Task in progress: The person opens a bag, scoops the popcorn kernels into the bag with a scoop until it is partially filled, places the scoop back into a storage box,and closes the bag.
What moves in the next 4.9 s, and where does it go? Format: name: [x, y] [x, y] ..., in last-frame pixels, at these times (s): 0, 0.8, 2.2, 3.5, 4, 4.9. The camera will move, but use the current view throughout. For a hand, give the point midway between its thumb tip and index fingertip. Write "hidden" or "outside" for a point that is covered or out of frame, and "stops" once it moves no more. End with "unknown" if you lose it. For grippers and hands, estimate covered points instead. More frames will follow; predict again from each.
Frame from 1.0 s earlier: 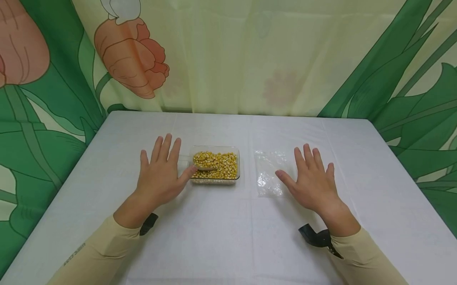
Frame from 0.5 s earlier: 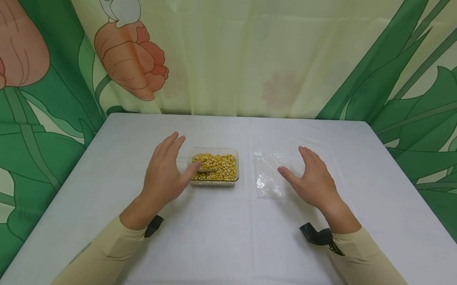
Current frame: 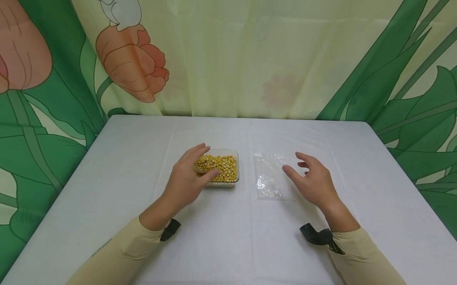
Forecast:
left hand: [216, 161] [242, 169] [276, 175] [271, 175] [271, 175] [269, 170]
right hand: [294, 160] [291, 166] [288, 170] [284, 175] stops

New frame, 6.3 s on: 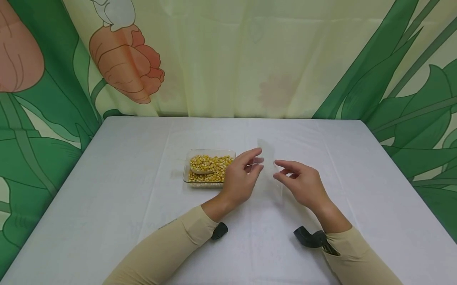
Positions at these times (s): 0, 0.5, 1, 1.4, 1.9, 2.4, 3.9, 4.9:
clear plastic zip bag: [268, 166] [266, 164] [273, 165] [274, 168] [274, 172] [274, 170] [259, 163] [261, 163]
left hand: [265, 158] [262, 152] [266, 159] [267, 162] [266, 161] [260, 155] [268, 163] [269, 172]
right hand: [279, 170] [285, 157] [295, 149] [293, 149] [290, 153] [295, 151] [273, 167] [279, 163]

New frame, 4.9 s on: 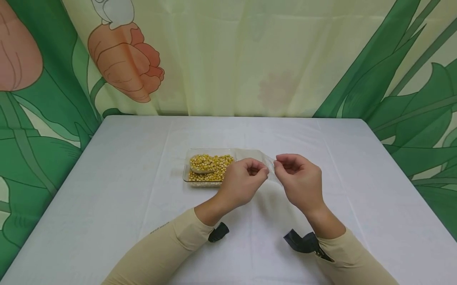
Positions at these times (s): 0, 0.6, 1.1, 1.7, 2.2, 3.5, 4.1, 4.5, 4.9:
clear plastic zip bag: [261, 162] [269, 165] [271, 166] [272, 166] [270, 164] [267, 171] stops
left hand: [270, 172] [265, 174] [263, 174] [265, 166] [262, 160] [265, 170] [260, 170] stops
right hand: [279, 162] [292, 159] [299, 158] [293, 159] [285, 160] [281, 164] [284, 164] stops

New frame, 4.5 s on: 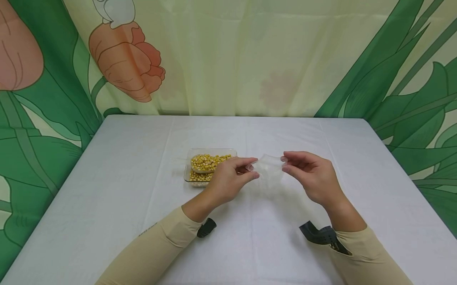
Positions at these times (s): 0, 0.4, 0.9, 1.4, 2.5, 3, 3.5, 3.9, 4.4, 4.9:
clear plastic zip bag: [269, 173] [268, 173] [265, 173] [262, 172] [258, 172] [258, 168] [258, 167] [256, 168] stops
left hand: [261, 169] [259, 169] [257, 170] [246, 169] [197, 164] [174, 155] [176, 161] [181, 161] stops
right hand: [287, 163] [287, 162] [282, 164] [280, 162] [274, 160] [275, 156] [274, 156] [270, 156] [268, 157] [266, 157]

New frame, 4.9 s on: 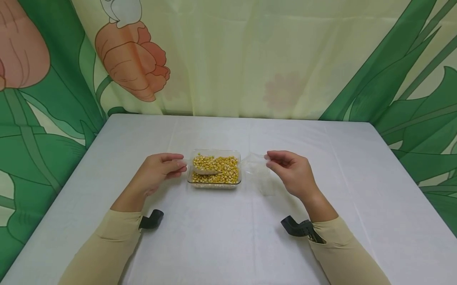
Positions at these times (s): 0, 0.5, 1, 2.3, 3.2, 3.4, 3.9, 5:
translucent plastic scoop: [200, 164] [198, 164] [196, 163] [195, 163] [196, 163] [196, 163] [202, 160] [224, 160]
left hand: [184, 161] [180, 161] [178, 158] [173, 158] [173, 159] [173, 159] [177, 156] [202, 155]

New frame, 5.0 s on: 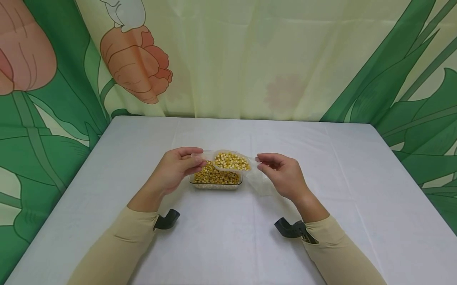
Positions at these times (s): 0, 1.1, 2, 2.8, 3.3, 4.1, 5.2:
translucent plastic scoop: [226, 161] [228, 162] [227, 160] [202, 158] [191, 162] [197, 166] [203, 172]
left hand: [204, 155] [209, 156] [209, 154] [182, 148] [177, 150] [184, 159] [190, 169]

